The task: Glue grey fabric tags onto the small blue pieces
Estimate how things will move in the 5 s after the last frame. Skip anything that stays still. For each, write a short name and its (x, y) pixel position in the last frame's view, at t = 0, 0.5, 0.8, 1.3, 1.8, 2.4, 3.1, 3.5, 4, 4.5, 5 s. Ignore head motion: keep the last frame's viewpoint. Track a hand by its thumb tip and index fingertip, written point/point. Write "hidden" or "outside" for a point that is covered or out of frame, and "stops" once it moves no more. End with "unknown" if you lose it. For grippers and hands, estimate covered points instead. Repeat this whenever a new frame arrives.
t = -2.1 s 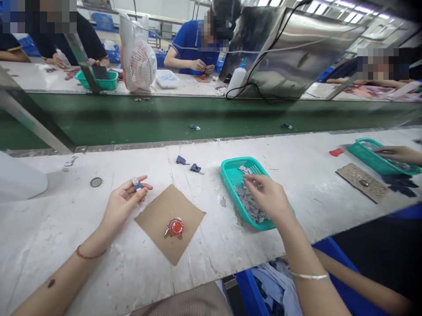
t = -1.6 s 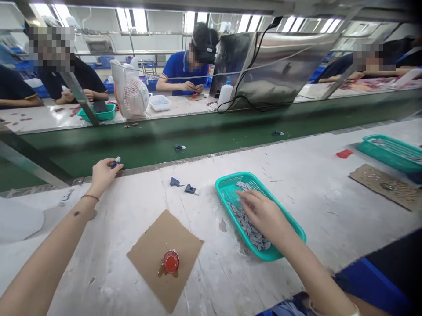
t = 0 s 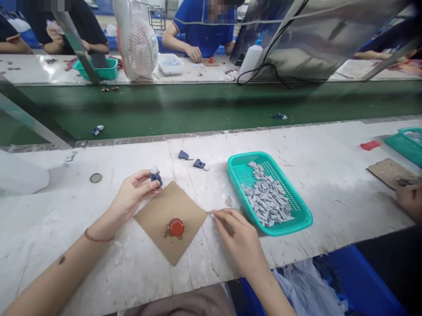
small blue piece: (156, 177) (156, 202) (159, 204) (166, 212) (168, 211) (170, 208) (134, 184) (124, 136) (114, 132) stops
small blue piece: (280, 116) (280, 116) (280, 116) (280, 116) (280, 116) (280, 116) (280, 116) (280, 116) (280, 116) (236, 115) (173, 174)
grey fabric tag: (210, 212) (169, 227) (167, 227) (155, 218) (153, 219) (159, 220) hidden hidden hidden hidden hidden
grey fabric tag: hidden hidden hidden hidden hidden hidden hidden (249, 195) (228, 224) (227, 222) (188, 228)
left hand: (161, 182)/(158, 174) (154, 209)/(147, 202) (154, 213)/(149, 209) (153, 224)/(148, 218) (153, 224)/(151, 218) (158, 220)/(164, 202) (145, 188)/(142, 178) (141, 137)/(135, 135) (186, 119)/(185, 115) (217, 124)/(215, 120) (169, 168)/(167, 162)
right hand: (217, 218)/(210, 214) (175, 229)/(167, 229) (172, 228)/(166, 230) (156, 220)/(156, 215) (154, 222)/(153, 220) (157, 221)/(158, 220) (246, 185)/(240, 182) (252, 201)/(246, 198) (236, 230)/(225, 229) (236, 229)/(224, 222) (195, 229)/(187, 229)

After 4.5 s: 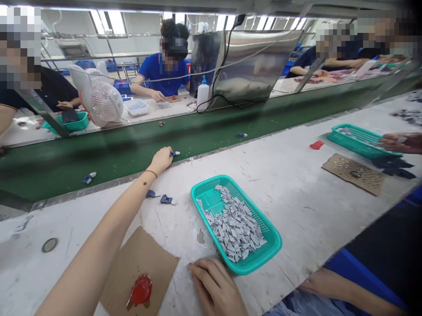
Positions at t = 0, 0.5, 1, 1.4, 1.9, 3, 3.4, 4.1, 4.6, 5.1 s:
small blue piece: (174, 154) (85, 235) (27, 306) outside outside outside (33, 288) (83, 183) (76, 182) (76, 182)
small blue piece: (242, 135) (242, 135) (242, 135) (242, 135) (242, 135) (242, 135) (242, 135) (242, 135) (242, 135) (159, 153)
grey fabric tag: (191, 265) (140, 291) (122, 295) (106, 286) (90, 295) (101, 311) hidden hidden hidden hidden
grey fabric tag: hidden hidden hidden hidden hidden hidden hidden (210, 225) (197, 271) (185, 275)
left hand: (177, 155)/(175, 151) (120, 218)/(122, 209) (96, 265)/(102, 254) (97, 295)/(99, 285) (94, 300)/(93, 292) outside/(119, 279) (83, 257)/(92, 234) (95, 182)/(95, 178) (155, 157)/(157, 152) (167, 153)/(166, 151)
right hand: (201, 273)/(187, 267) (148, 290)/(138, 293) (126, 298)/(120, 304) (106, 289)/(109, 280) (94, 296)/(87, 292) (128, 299)/(132, 287) (208, 218)/(205, 217) (213, 228)/(210, 225) (200, 273)/(196, 269) unknown

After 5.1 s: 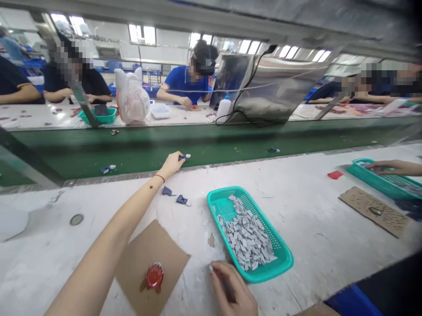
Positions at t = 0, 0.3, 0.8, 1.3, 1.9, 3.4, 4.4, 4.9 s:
small blue piece: (183, 157) (130, 202) (107, 253) (113, 252) (124, 251) (141, 243) (123, 166) (105, 166)
grey fabric tag: (199, 273) (192, 274) (143, 278) (142, 275) (140, 258) (128, 258) hidden hidden
left hand: (188, 158)/(187, 156) (150, 193)/(147, 187) (129, 248)/(132, 239) (130, 252)/(132, 245) (128, 256)/(132, 250) (127, 262)/(140, 235) (129, 169)/(127, 168) (184, 161)/(186, 159)

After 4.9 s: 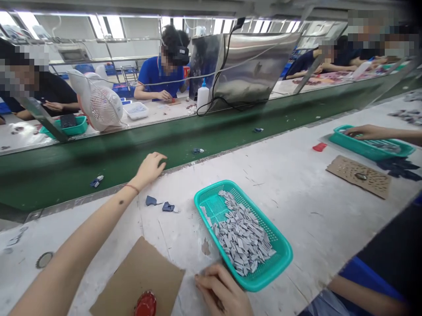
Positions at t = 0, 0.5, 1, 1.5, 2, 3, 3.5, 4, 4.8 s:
small blue piece: (197, 151) (186, 155) (43, 277) outside outside outside (49, 240) outside outside
small blue piece: (152, 201) (152, 201) (152, 201) (152, 201) (152, 201) (152, 201) (152, 201) (152, 201) (104, 248)
grey fabric tag: (196, 278) (200, 287) (185, 293) outside outside outside hidden hidden hidden
grey fabric tag: hidden hidden hidden hidden hidden hidden hidden (214, 216) (131, 310)
left hand: (164, 162)/(167, 159) (188, 156)/(186, 152) (110, 242)/(117, 225) outside/(90, 315) outside outside/(128, 301) (93, 219)/(85, 207) (120, 186)/(121, 174) (96, 257)/(104, 248)
right hand: (203, 283)/(195, 288) (215, 295)/(197, 289) (189, 294)/(184, 292) (127, 314)/outside outside outside (224, 214)/(222, 221) (216, 220)/(214, 214) (132, 311)/outside

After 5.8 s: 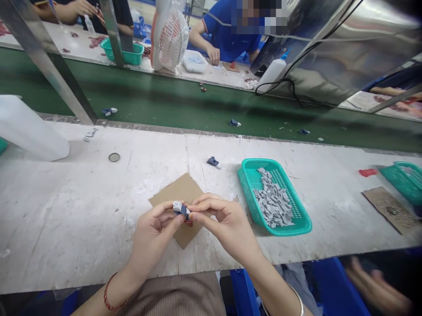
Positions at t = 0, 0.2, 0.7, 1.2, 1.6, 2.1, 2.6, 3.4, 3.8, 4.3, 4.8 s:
small blue piece: (181, 209) (185, 211) (192, 207) (154, 144) (154, 113) (66, 104) stops
small blue piece: (234, 123) (234, 123) (234, 123) (234, 123) (234, 123) (265, 103) (219, 166) (160, 212) (162, 213) (176, 211) (177, 208)
grey fabric tag: hidden hidden hidden hidden hidden (268, 191) (224, 199) (190, 215) (190, 215) (194, 209) (183, 210)
left hand: (184, 214)/(184, 203) (187, 216)/(189, 206) (194, 213)/(194, 197) (160, 147)/(152, 139) (157, 115)/(153, 114) (209, 121)/(212, 119) (194, 168)/(198, 167) (159, 211)/(164, 208) (162, 212)/(167, 208) (178, 213)/(179, 204) (182, 211)/(182, 199)
right hand: (189, 212)/(187, 212) (193, 214)/(190, 214) (194, 217)/(196, 214) (266, 193)/(257, 192) (266, 193)/(257, 191) (272, 191)/(266, 193) (228, 200)/(227, 200) (198, 220)/(189, 217) (196, 218)/(188, 222) (199, 211)/(195, 216) (192, 217)/(183, 214)

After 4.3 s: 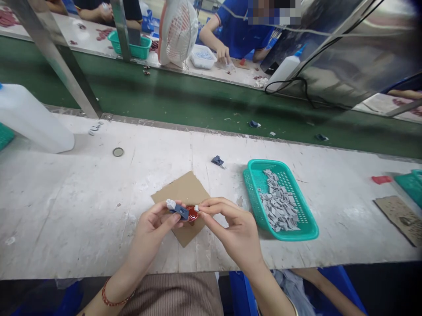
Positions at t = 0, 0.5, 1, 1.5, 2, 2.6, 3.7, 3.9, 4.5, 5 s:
small blue piece: (179, 210) (180, 207) (197, 194) (205, 106) (229, 91) stops
small blue piece: (255, 124) (255, 124) (255, 124) (255, 124) (255, 124) (270, 108) (163, 216) (165, 213) (177, 210) (186, 210)
grey fabric tag: (196, 208) (186, 208) (176, 200) hidden hidden hidden hidden hidden hidden hidden
grey fabric tag: hidden hidden hidden hidden (282, 209) (285, 233) (191, 212) (192, 212) (198, 208) (192, 210)
left hand: (180, 211)/(182, 202) (184, 209)/(184, 198) (184, 196)/(180, 184) (172, 123)/(168, 118) (212, 116)/(214, 111) (222, 118)/(226, 122) (164, 218)/(167, 204) (168, 216)/(169, 202) (178, 212)/(178, 201) (187, 212)/(186, 204)
right hand: (202, 210)/(198, 215) (195, 216)/(185, 213) (259, 197)/(248, 194) (267, 190)/(261, 192) (286, 212)/(280, 209) (292, 237)/(286, 235) (197, 212)/(190, 214) (197, 212)/(189, 214) (201, 209)/(197, 208) (192, 213)/(192, 208)

